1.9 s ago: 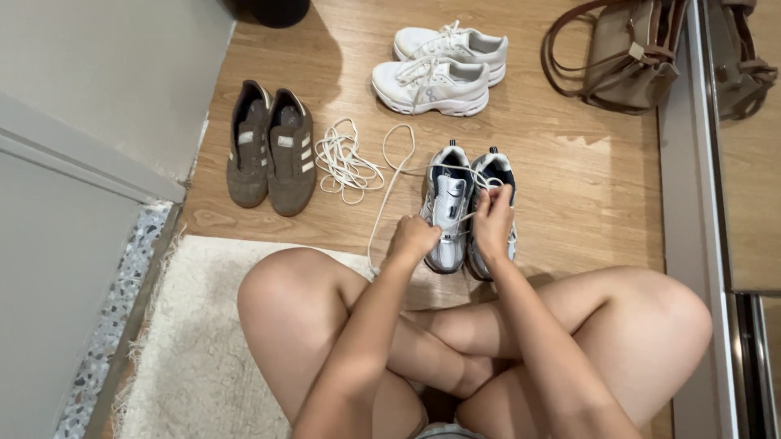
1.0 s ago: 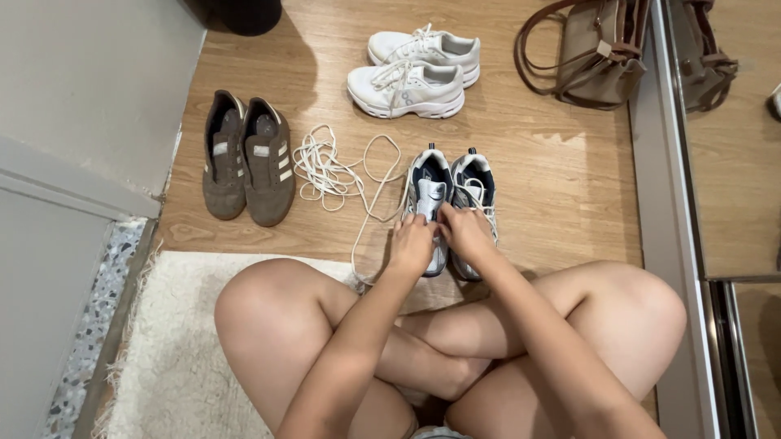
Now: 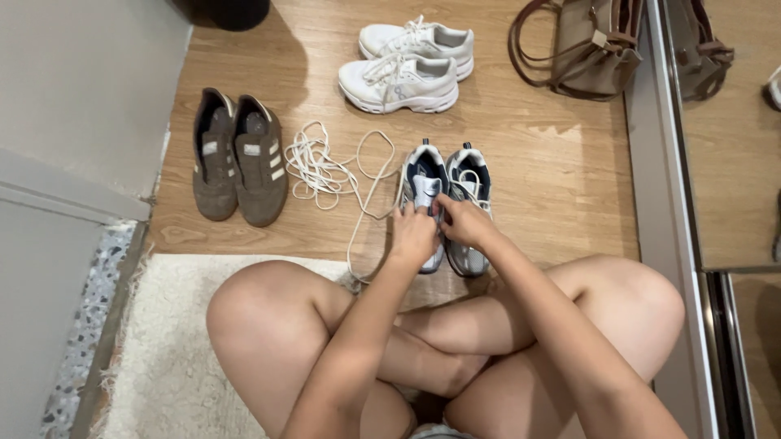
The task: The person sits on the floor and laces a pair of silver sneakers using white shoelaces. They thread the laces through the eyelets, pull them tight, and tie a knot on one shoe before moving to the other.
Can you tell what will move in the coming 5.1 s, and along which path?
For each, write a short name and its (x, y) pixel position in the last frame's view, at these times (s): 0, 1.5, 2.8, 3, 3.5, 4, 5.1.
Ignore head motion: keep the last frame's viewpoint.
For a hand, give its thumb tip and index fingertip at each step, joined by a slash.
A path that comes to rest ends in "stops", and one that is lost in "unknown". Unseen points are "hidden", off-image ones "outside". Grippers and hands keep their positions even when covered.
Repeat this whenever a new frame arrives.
silver and navy sneaker: (422, 205) (423, 205) (431, 220) (431, 220) (426, 214) (381, 202) (377, 198)
white shoelace: (370, 198) (371, 199) (385, 160) (508, 140) (578, 118) (555, 150) (536, 194)
white shoelace: (470, 193) (470, 193) (470, 193) (470, 193) (470, 193) (470, 193) (460, 205)
left hand: (434, 239)/(427, 228) (418, 229)/(402, 221) (425, 169)/(420, 173) (532, 102)/(514, 134) (446, 194)/(428, 157) (393, 195)/(367, 170) (428, 171)/(420, 174)
right hand: (443, 222)/(438, 209) (441, 224)/(436, 213) (427, 217)/(453, 150) (457, 168)/(459, 102) (564, 126)/(564, 131) (544, 147)/(557, 146) (456, 219)/(463, 183)

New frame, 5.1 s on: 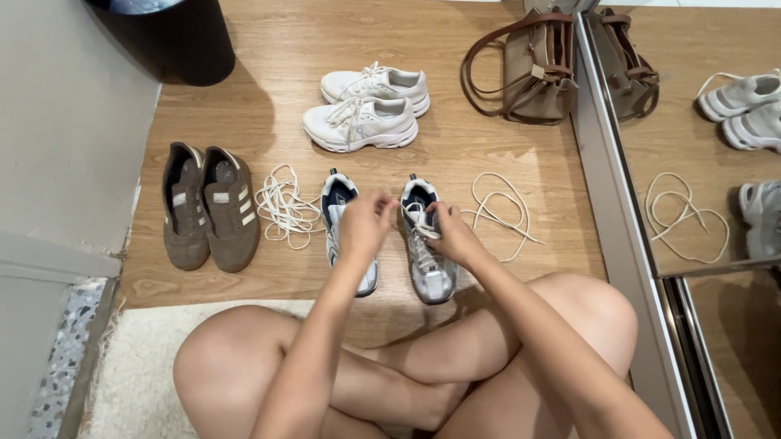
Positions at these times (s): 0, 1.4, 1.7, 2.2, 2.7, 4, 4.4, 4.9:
silver and navy sneaker: (426, 240) (406, 247) (405, 257) (403, 256) (404, 254) (402, 254) (401, 256) (396, 258)
white shoelace: (423, 237) (401, 237) (403, 229) (401, 259) (402, 264) (403, 269) (395, 268) (394, 258)
left hand: (396, 204)/(388, 207) (410, 217)/(401, 232) (390, 199)/(384, 215) (369, 201)/(357, 199) (384, 241)/(377, 221) (376, 242)/(379, 234) (385, 231)/(383, 230) (389, 246)/(382, 235)
right hand: (430, 246)/(432, 211) (415, 235)/(420, 234) (432, 206)/(430, 223) (435, 215)/(433, 201) (394, 248)/(397, 242) (420, 263)/(415, 256) (398, 253)/(397, 242) (435, 228)/(432, 225)

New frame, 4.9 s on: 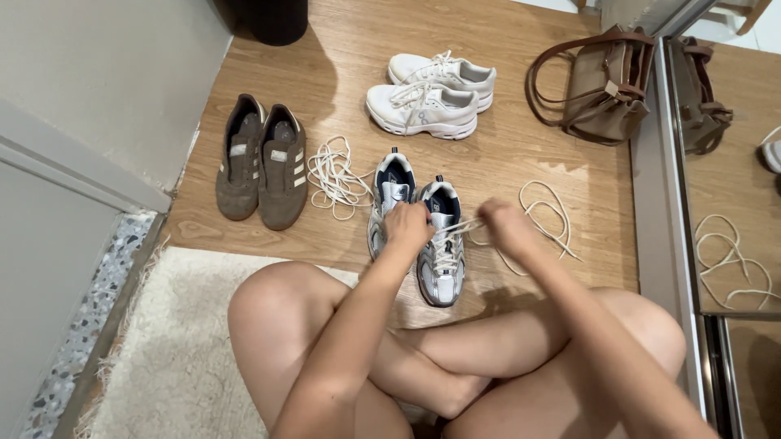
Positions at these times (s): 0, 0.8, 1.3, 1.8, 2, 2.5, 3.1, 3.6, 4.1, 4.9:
white shoelace: (449, 239) (442, 251) (453, 239) (456, 248) (458, 247) (454, 243) (452, 238) (445, 235) (460, 239) (433, 228)
left hand: (433, 229)/(428, 217) (428, 226)/(429, 217) (425, 231)/(426, 218) (456, 225)/(454, 215) (456, 233)/(456, 217) (444, 228)/(445, 223) (449, 210)/(431, 230) (428, 213)/(412, 199) (460, 231)/(457, 228) (365, 203)/(374, 203)
right hand: (485, 220)/(482, 216) (435, 238)/(438, 231) (538, 206)/(535, 203) (503, 207)/(509, 206) (459, 214)/(471, 208) (463, 222)/(469, 208) (466, 219)/(467, 208) (465, 219)/(467, 209) (462, 218)/(463, 214) (469, 218)/(475, 212)

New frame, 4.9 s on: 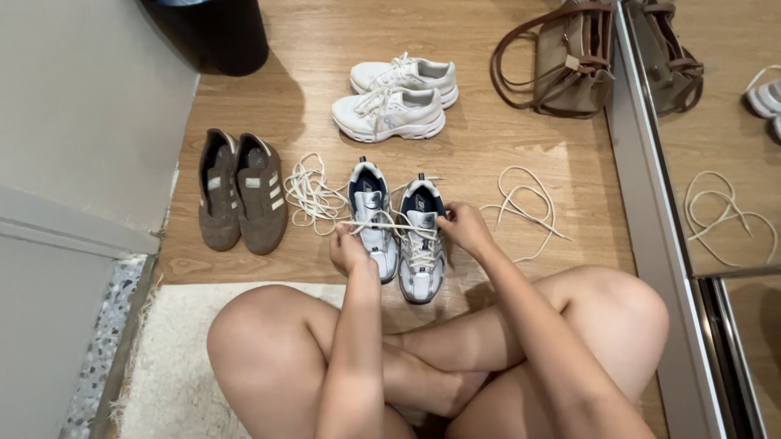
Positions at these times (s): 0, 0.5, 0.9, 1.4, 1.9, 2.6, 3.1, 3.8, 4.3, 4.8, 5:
silver and navy sneaker: (421, 240) (423, 237) (419, 240) (420, 241) (419, 240) (419, 241) (417, 241) (417, 240) (418, 231) (419, 224) (412, 231)
white shoelace: (408, 234) (407, 227) (408, 231) (403, 239) (419, 240) (415, 247) (413, 240) (415, 239) (435, 229) (433, 223) (425, 230)
left hand: (337, 222)/(346, 220) (427, 233)/(433, 222) (423, 232)/(421, 229) (342, 188)/(323, 180) (412, 236)/(399, 219) (404, 232)/(394, 221) (397, 232)/(391, 220) (395, 228)/(390, 212) (394, 218)/(390, 202) stops
right hand: (439, 219)/(445, 211) (439, 215)/(442, 209) (444, 214)/(438, 209) (425, 225)/(429, 211) (433, 224)/(430, 206) (415, 245)/(415, 240) (419, 226)/(423, 242) (444, 219)/(440, 234) (491, 199)/(492, 213) (501, 192)/(503, 214) (487, 211)/(481, 220)

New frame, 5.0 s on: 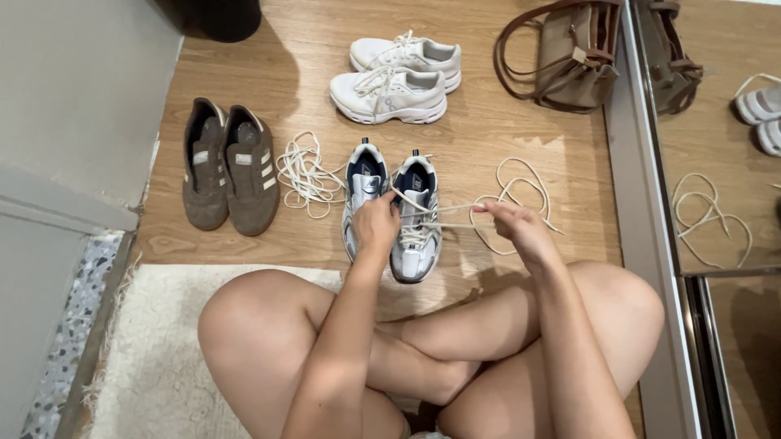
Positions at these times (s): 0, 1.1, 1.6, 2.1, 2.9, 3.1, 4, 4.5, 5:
white shoelace: (431, 218) (426, 223) (417, 210) (429, 212) (429, 215) (426, 214) (417, 217) (419, 228) (437, 229)
left hand: (393, 205)/(394, 193) (396, 207)/(389, 192) (429, 237)/(430, 218) (426, 226)/(425, 214) (432, 219)/(422, 220) (422, 201)/(420, 221) (386, 189)/(393, 203) (444, 226)/(443, 220) (426, 223)/(435, 214)
right hand: (496, 203)/(489, 212) (529, 180)/(549, 163) (435, 199)/(444, 194) (444, 202)/(444, 199) (443, 202)/(442, 192) (442, 203)/(443, 190) (444, 202)/(449, 192) stops

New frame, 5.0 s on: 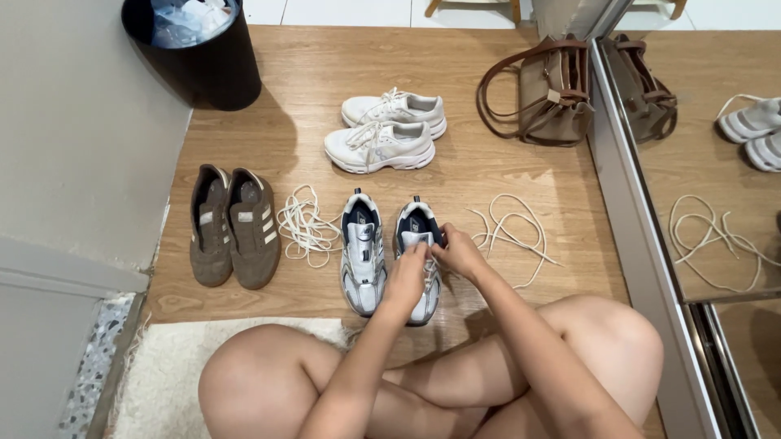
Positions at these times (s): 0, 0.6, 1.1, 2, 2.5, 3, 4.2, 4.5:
white shoelace: (428, 271) (423, 266) (405, 270) (419, 261) (415, 266) (407, 263) (437, 274) (432, 275)
left hand: (418, 266)/(426, 256) (428, 272)/(424, 261) (327, 219)/(332, 225) (416, 273)/(414, 269) (412, 263)/(409, 277) (347, 251)/(346, 235) (431, 287)/(426, 273) (424, 286)/(422, 268)
right hand: (433, 245)/(439, 235) (429, 247)/(438, 237) (438, 247)/(441, 232) (434, 276)/(436, 270) (431, 277)/(433, 265) (447, 256)/(455, 233) (442, 254)/(448, 247) (430, 264)/(438, 240)

